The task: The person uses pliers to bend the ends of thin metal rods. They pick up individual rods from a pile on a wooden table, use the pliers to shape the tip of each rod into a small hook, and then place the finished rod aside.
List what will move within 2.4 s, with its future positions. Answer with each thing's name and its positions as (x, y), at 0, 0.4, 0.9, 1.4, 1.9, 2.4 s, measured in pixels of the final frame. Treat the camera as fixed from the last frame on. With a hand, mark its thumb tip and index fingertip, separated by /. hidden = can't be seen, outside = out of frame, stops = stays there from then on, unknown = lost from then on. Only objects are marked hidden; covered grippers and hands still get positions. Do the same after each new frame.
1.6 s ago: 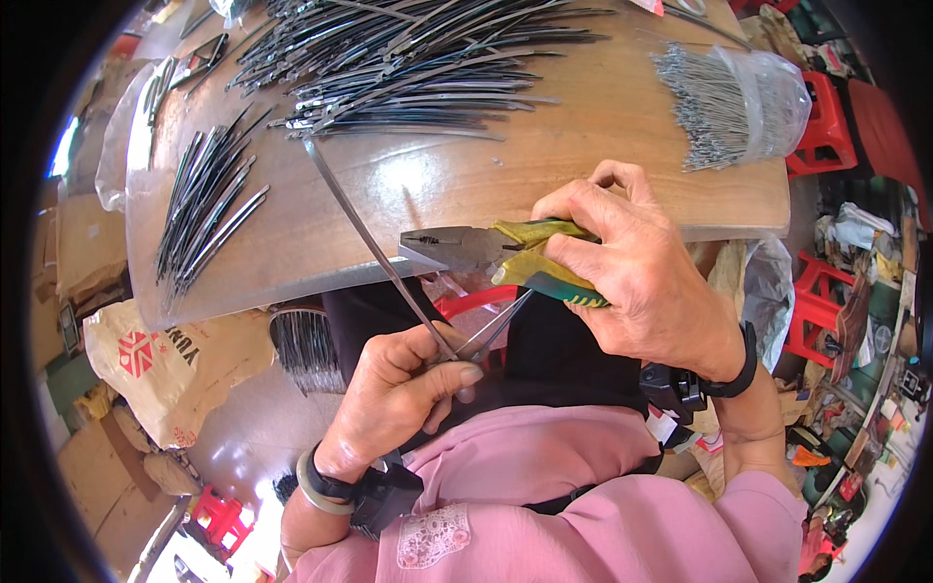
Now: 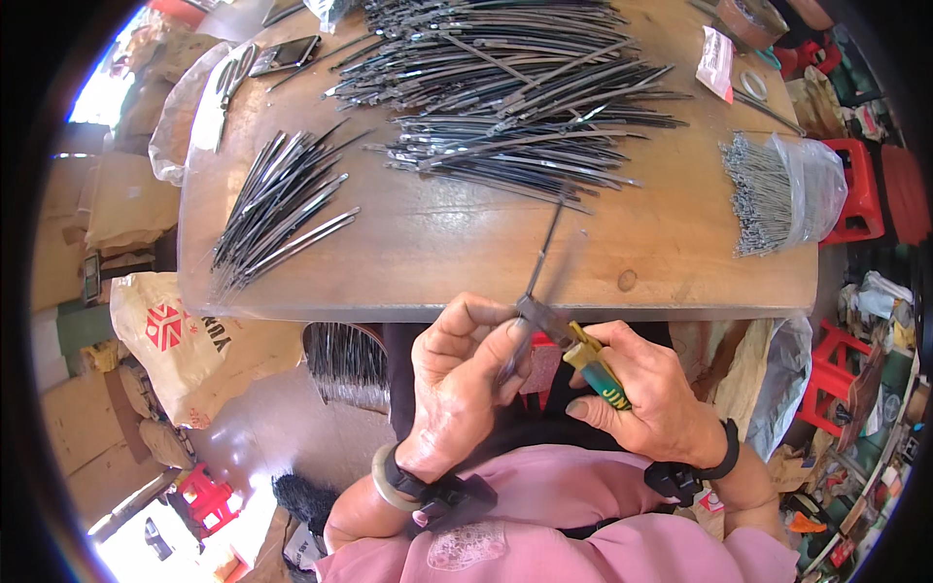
yellow and green pliers: (579, 350) (549, 355) (785, 238) (763, 226) (897, 293) (792, 300)
dark hinged metal rod: (536, 271) (419, 260) (284, 212) (339, 194) stops
thin silver wire: hidden hidden hidden hidden (829, 267) (735, 320)
left hand: (518, 321)/(513, 322) (476, 283)/(491, 279) (275, 274)/(292, 267) (435, 230)/(438, 203) (473, 148)/(466, 140) (385, 325)/(390, 308)
right hand: (572, 410)/(578, 361) (540, 407)/(544, 382) (777, 272)/(779, 251) (785, 263)/(793, 246) (853, 288)/(861, 275) (791, 326)/(783, 304)

